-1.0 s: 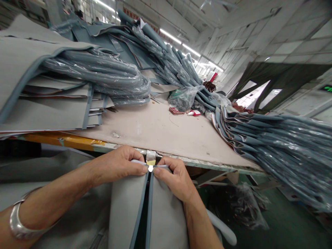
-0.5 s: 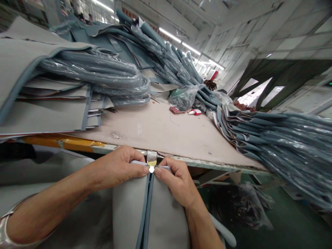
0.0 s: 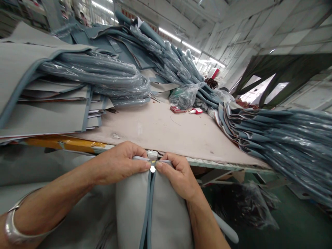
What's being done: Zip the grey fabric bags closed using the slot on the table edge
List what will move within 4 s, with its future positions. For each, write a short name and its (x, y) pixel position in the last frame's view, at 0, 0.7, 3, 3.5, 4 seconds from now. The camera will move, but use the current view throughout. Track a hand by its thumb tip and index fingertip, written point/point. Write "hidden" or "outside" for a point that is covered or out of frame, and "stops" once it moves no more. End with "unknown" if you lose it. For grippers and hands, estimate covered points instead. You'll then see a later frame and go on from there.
left hand: (153, 169)/(143, 174) (157, 152)/(145, 159) unknown
right hand: (157, 166)/(160, 172) (161, 154)/(164, 161) unknown

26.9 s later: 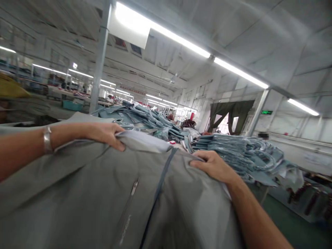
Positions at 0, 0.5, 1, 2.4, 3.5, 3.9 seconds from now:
grey and blue fabric zipper bag: (145, 197) (145, 191) (144, 168) (136, 178) (115, 180) (135, 183)
left hand: (121, 145)/(126, 142) (144, 177)/(150, 163) (154, 146)/(156, 153) (142, 163)/(137, 172) (129, 147)/(123, 152) (137, 164)/(133, 168)
right hand: (191, 162)/(191, 165) (161, 166)/(162, 175) (162, 148)/(158, 149) (144, 169)/(142, 171) (195, 157)/(197, 161) (148, 162)/(153, 168)

